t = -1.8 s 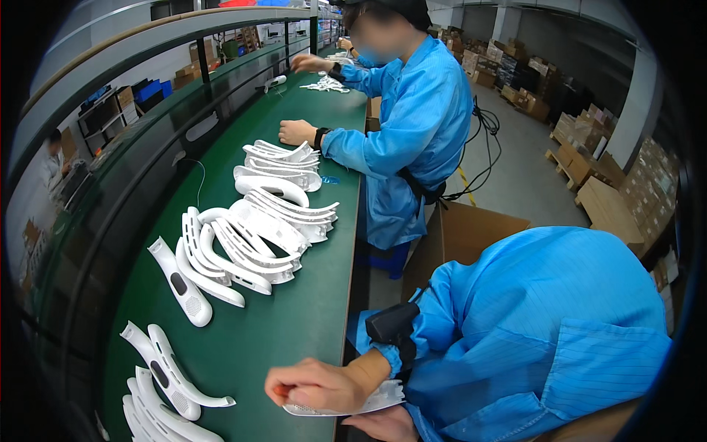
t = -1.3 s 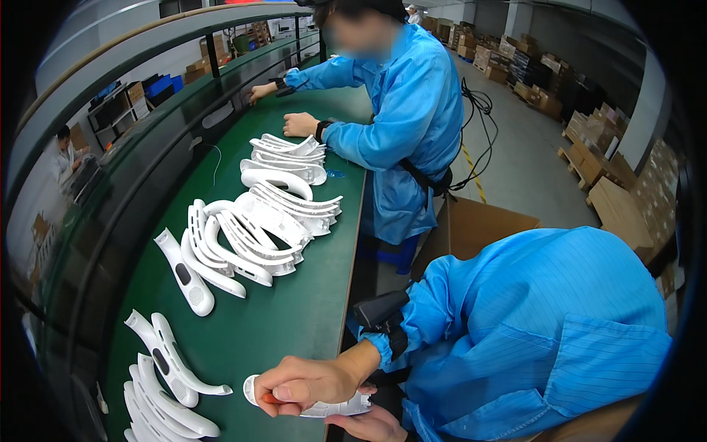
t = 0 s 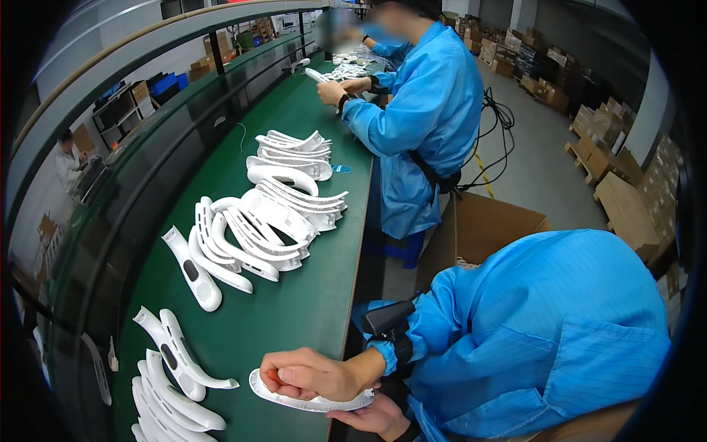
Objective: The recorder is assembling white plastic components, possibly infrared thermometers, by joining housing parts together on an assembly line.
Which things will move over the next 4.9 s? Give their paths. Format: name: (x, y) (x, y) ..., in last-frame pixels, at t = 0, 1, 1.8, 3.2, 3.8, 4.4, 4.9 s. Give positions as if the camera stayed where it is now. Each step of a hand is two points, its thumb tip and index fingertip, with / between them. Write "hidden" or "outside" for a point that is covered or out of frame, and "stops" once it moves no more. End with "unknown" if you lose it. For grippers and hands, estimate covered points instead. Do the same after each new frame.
white curved plastic housing: (309, 400) (309, 398) (219, 406) (111, 297) stops
white curved plastic housing: (97, 368) (97, 368) (97, 368) (87, 254) (296, 422) outside (356, 405)
orange-handled cutters: hidden hidden (314, 322) (314, 313) (302, 375) (334, 408) (284, 354)
left hand: (327, 415)/(320, 381) (327, 414)/(323, 384) outside/(253, 428) (106, 307)/(102, 299) (278, 428)/(274, 414) outside/(296, 420) (329, 423)/(350, 384)
right hand: (284, 378)/(284, 393) (289, 378)/(286, 390) (288, 297)/(293, 321) (291, 317)/(291, 325) (304, 402)/(306, 407) (332, 438)/(297, 419) (268, 343)/(266, 370)

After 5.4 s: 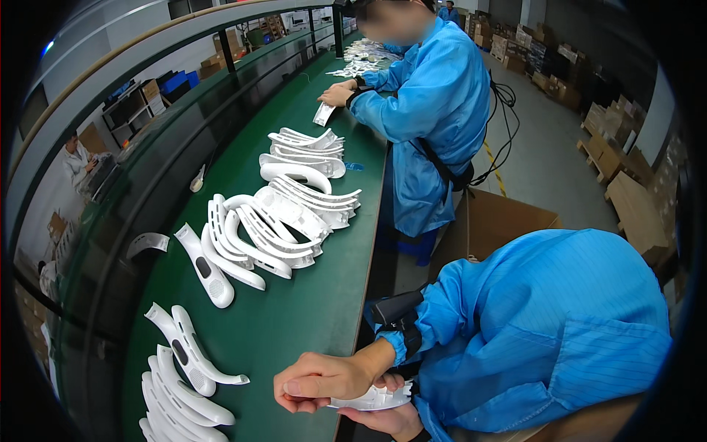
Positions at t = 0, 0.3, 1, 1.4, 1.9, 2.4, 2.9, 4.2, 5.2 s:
white curved plastic housing: (359, 398) (356, 399) (362, 402) (346, 394) (346, 397) (341, 396) (345, 396) (316, 393) (322, 393)
left hand: (335, 412)/(356, 379) (335, 412)/(351, 378) (335, 414)/(341, 381) (336, 410)/(334, 375) (338, 411)/(334, 378) (337, 411)/(331, 377) (340, 410)/(333, 378) (332, 410)/(331, 381) (337, 412)/(329, 388)
right hand: (287, 389)/(303, 409) (286, 390)/(302, 409) (300, 404)/(305, 414) (291, 379)/(292, 387) (294, 380)/(295, 388) unknown

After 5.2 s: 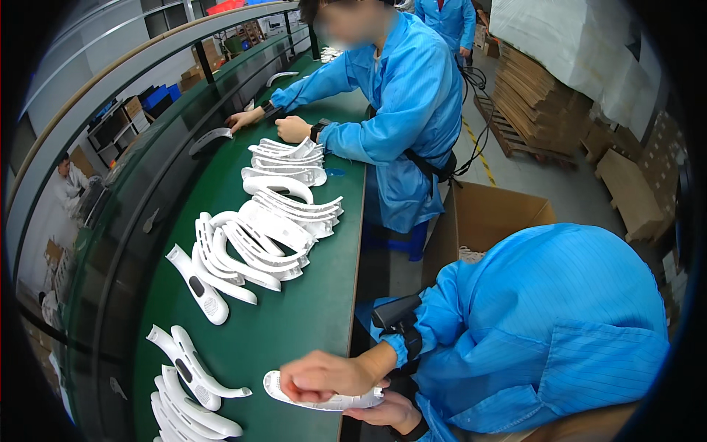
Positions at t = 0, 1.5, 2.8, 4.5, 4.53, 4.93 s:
white curved plastic housing: (324, 399) (310, 399) (103, 387) (137, 240) stops
white curved plastic housing: hidden (118, 424) (118, 424) outside outside (354, 417)
orange-handled cutters: hidden hidden (302, 323) (369, 404) (360, 408) (278, 380)
left hand: (340, 416)/(331, 392) (344, 415)/(325, 395) (116, 387)/(107, 389) (329, 441)/(320, 402) outside/(317, 408) (338, 430)/(348, 391)
right hand: (298, 392)/(305, 405) (302, 386)/(299, 399) (293, 319)/(295, 334) (363, 430)/(318, 410) (359, 431)/(318, 414) (270, 374)/(274, 392)

